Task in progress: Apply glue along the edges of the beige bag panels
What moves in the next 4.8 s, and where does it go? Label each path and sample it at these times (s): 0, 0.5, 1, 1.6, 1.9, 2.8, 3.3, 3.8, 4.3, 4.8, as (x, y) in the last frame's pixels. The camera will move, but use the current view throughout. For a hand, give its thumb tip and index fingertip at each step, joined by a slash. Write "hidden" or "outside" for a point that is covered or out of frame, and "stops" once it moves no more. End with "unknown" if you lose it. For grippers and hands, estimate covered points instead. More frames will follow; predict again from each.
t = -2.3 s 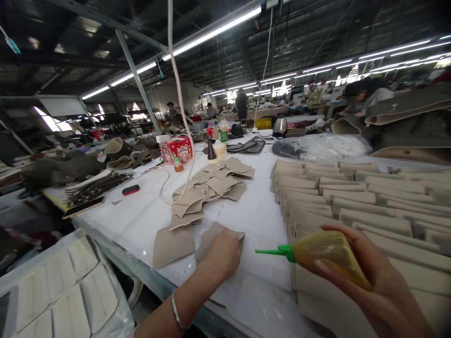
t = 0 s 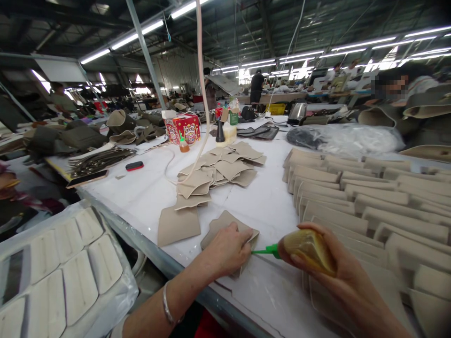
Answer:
amber glue bottle with green nozzle: (305, 252) (301, 265) (301, 268) (302, 264) (300, 264) (306, 253) (304, 250) (304, 253) (300, 258) (302, 250)
right hand: (293, 255)/(296, 231) (291, 267)/(291, 240) (292, 272)/(292, 242) (291, 272)/(290, 243) (289, 267)/(289, 240) (296, 254)/(297, 230) (293, 253)/(295, 229) (292, 255)/(294, 231) (291, 258)/(292, 233) (289, 252)/(294, 229)

